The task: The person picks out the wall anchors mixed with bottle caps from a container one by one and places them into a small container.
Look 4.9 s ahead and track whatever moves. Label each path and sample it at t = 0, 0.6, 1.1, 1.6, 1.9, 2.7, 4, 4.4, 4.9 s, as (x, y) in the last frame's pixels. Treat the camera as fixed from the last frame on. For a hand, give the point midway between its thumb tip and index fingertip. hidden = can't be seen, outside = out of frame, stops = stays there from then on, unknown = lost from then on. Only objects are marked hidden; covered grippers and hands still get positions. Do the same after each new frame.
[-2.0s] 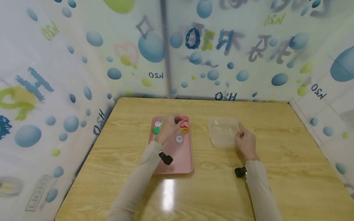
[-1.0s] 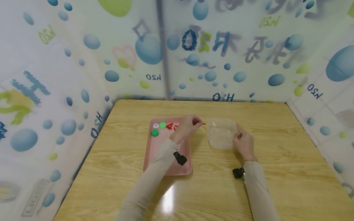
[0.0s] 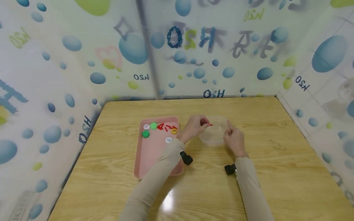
red wall anchor: (211, 125) (215, 129) (215, 136) stops
left hand: (206, 125) (213, 126) (206, 123) (190, 119) (183, 118) (169, 120) (163, 129) (163, 127) (160, 126)

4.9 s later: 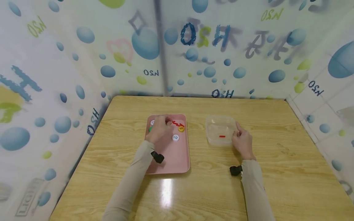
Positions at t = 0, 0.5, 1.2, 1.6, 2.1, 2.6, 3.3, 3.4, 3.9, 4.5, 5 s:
red wall anchor: (171, 122) (173, 121) (176, 118) (182, 117) (189, 118) (198, 119) (212, 122) (213, 123) (219, 127) (216, 133) (216, 133)
left hand: (169, 124) (168, 122) (172, 119) (177, 118) (185, 119) (194, 120) (208, 122) (209, 123) (216, 124) (208, 122) (199, 118)

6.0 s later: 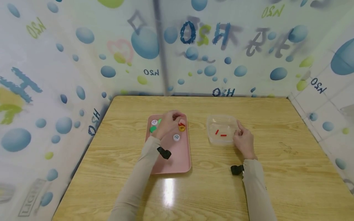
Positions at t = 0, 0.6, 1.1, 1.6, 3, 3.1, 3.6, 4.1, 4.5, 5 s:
red wall anchor: hidden hidden (179, 125) (179, 126) (184, 118) (186, 118) (196, 119) (209, 121) (218, 124) (221, 137)
left hand: (180, 117) (177, 121) (177, 125) (175, 127) (180, 119) (182, 120) (192, 120) (203, 122) (212, 124) (218, 125)

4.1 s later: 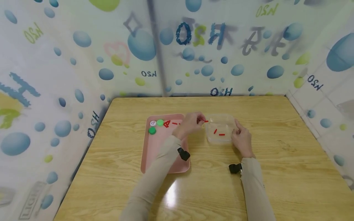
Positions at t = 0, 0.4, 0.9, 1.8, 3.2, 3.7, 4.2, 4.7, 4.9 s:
red wall anchor: (206, 121) (215, 123) (218, 136) stops
red wall anchor: (181, 125) (181, 125) (181, 125) (181, 125) (181, 125) (179, 120) (177, 119) (178, 118) (181, 117)
left hand: (201, 122) (210, 124) (216, 125) (189, 114) (177, 124) (176, 122) (173, 121) (174, 118) (177, 117)

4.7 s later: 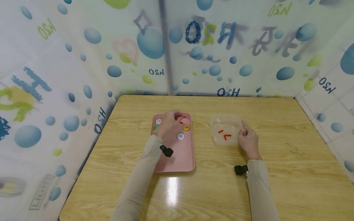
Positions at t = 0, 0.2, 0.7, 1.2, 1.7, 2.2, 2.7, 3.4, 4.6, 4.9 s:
red wall anchor: (184, 117) (187, 116) (199, 117) (206, 118) (216, 121) (222, 124) (217, 135) stops
left hand: (181, 117) (184, 116) (194, 117) (202, 118) (212, 122) (218, 124) (220, 126) (191, 118) (178, 122) (178, 123)

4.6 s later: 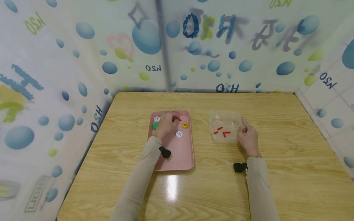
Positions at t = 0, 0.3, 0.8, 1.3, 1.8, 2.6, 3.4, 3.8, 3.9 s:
red wall anchor: (179, 120) (179, 120) (180, 121) (181, 118) (182, 118) (190, 115) (202, 116) (210, 118) (212, 118)
left hand: (176, 120) (176, 121) (176, 122) (178, 120) (177, 118) (186, 116) (198, 117) (206, 118) (208, 118)

